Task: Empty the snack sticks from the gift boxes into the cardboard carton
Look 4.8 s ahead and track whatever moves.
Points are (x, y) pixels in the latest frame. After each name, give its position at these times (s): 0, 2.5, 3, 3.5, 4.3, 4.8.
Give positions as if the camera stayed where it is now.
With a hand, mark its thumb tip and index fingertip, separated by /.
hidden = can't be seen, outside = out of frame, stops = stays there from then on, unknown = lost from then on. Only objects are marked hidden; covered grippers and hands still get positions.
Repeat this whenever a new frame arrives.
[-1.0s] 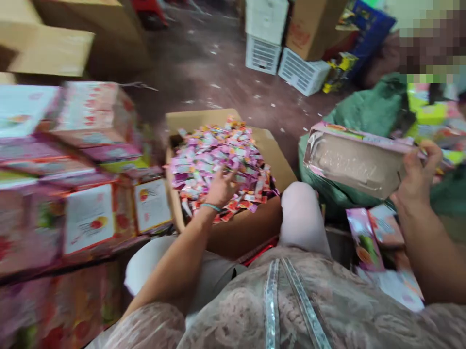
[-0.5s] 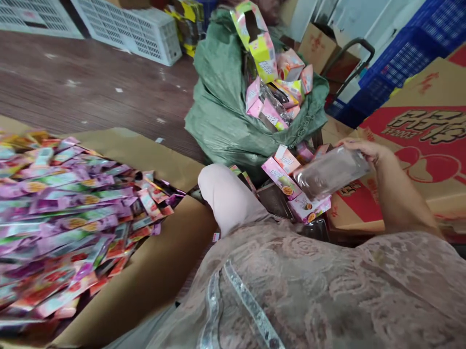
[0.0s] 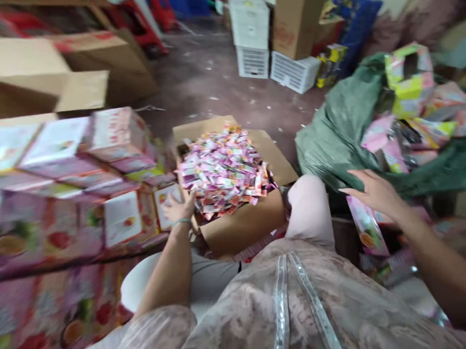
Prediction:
brown cardboard carton of snack sticks: (229, 186) (233, 172) (230, 150) (229, 149) (228, 141) (231, 144)
left hand: (194, 189)/(167, 195) (204, 196)/(195, 194) (203, 168)/(197, 165) (194, 192)/(207, 193) (220, 168)/(208, 159) (221, 174)/(209, 165)
right hand: (328, 182)/(329, 165) (264, 157)/(267, 154) (261, 144)/(265, 140) (264, 165)/(262, 163) (245, 113)/(248, 116) (252, 98)/(247, 113)

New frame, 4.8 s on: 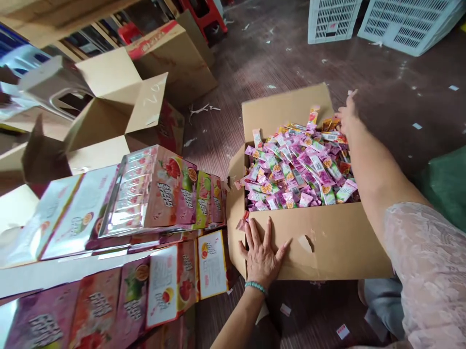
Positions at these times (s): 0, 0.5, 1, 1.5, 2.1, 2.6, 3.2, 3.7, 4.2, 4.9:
brown cardboard carton of snack sticks: (304, 189) (310, 199) (314, 197) (313, 196) (316, 203) (318, 197) (321, 206) (301, 195) (302, 201) (297, 196)
left hand: (284, 240)/(266, 219) (283, 239)/(266, 218) (252, 236)/(235, 226) unknown
right hand: (355, 92)/(330, 116) (294, 163)/(296, 152) (291, 186)/(293, 167) (294, 184)/(295, 166) (294, 182)/(293, 167) (331, 176)/(324, 169) outside/(442, 218) (316, 225)/(313, 200) (315, 223)/(312, 200) (276, 135)/(279, 127)

